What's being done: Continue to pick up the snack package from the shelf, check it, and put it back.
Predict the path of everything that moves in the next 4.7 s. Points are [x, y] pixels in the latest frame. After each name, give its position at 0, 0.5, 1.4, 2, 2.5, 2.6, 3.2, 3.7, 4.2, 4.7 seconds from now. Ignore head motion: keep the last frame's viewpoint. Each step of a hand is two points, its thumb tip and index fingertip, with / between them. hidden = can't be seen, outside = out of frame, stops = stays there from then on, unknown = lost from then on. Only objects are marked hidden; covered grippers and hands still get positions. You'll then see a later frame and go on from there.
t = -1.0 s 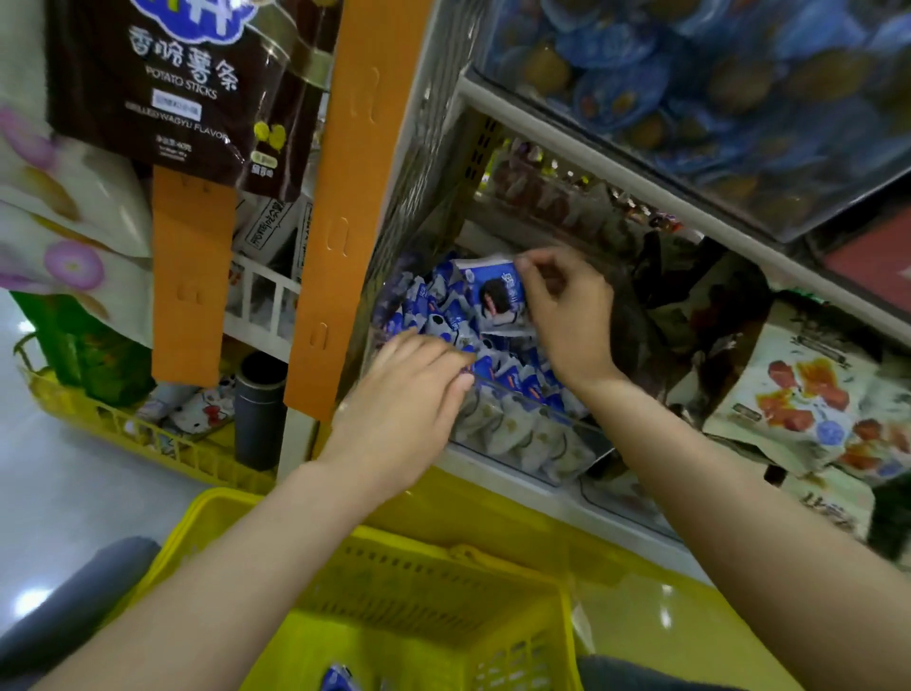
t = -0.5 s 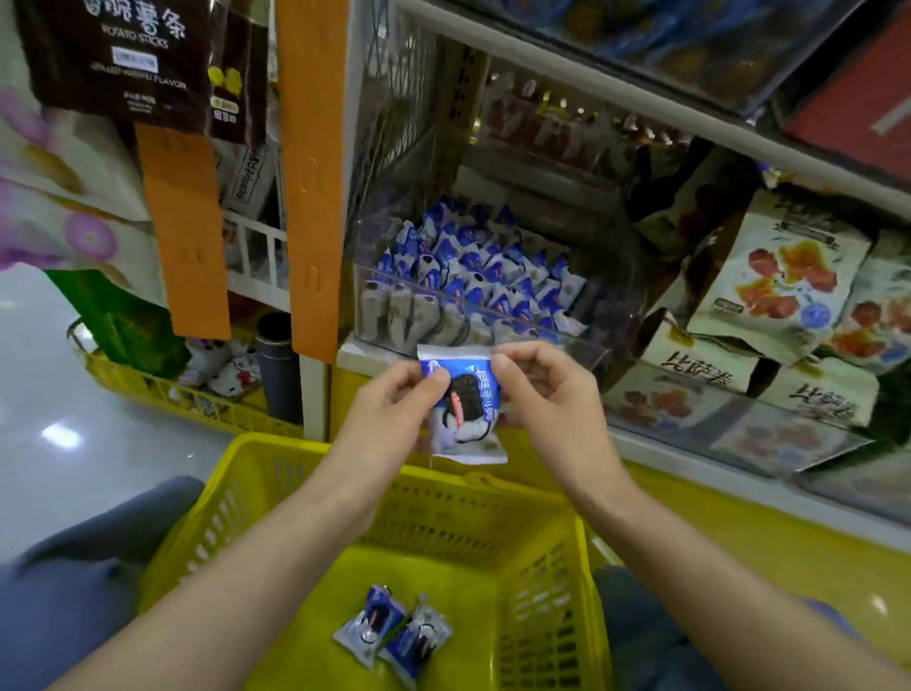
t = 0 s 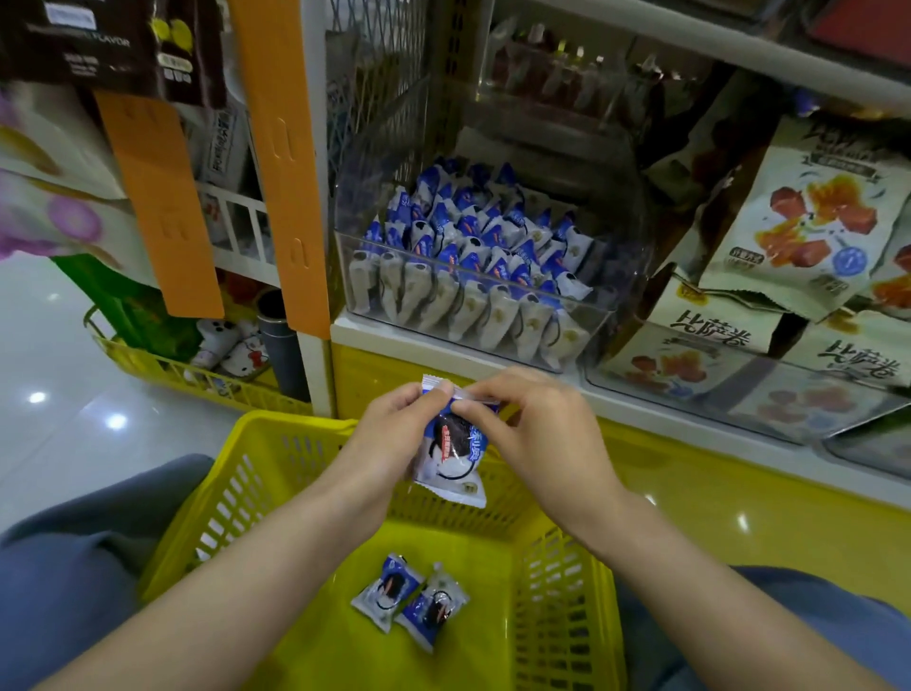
blue and white snack packet: [453, 442] [469, 391] [471, 453] [458, 378] [475, 387] [478, 384] [473, 391] [454, 405] [476, 389] [439, 366]
left hand: [455, 380]/[473, 395] [429, 364]/[438, 368] [460, 384]/[465, 409] [432, 350]/[474, 384] [459, 369]/[485, 371] [460, 373]/[462, 355] [448, 389]/[467, 356] [446, 369]/[439, 385] [452, 405]/[479, 365] [411, 345]/[429, 341]
right hand: [452, 399]/[451, 395] [494, 399]/[493, 401] [462, 407]/[468, 410] [468, 410]/[464, 403] [485, 380]/[453, 383] [487, 378]/[456, 382] [465, 396]/[463, 362] [444, 408]/[449, 370] [462, 387]/[472, 364] [452, 385]/[452, 358]

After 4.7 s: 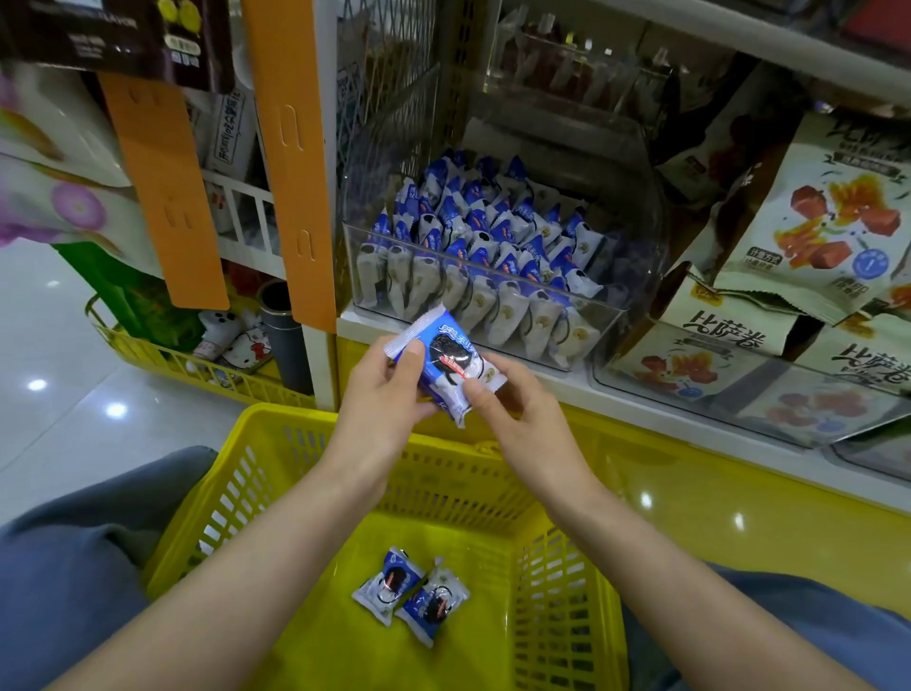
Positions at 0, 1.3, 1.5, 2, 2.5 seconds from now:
blue and white snack packet: [447, 363] [560, 157] [564, 144] [551, 168] [550, 173]
left hand: [419, 342]/[438, 337] [464, 238]/[459, 237] [459, 252]/[444, 270] [445, 250]/[445, 270] [447, 249]/[451, 272]
right hand: [460, 382]/[461, 355] [563, 146]/[575, 145] [566, 146]/[573, 170] [557, 171]/[572, 160] [561, 174]/[568, 168]

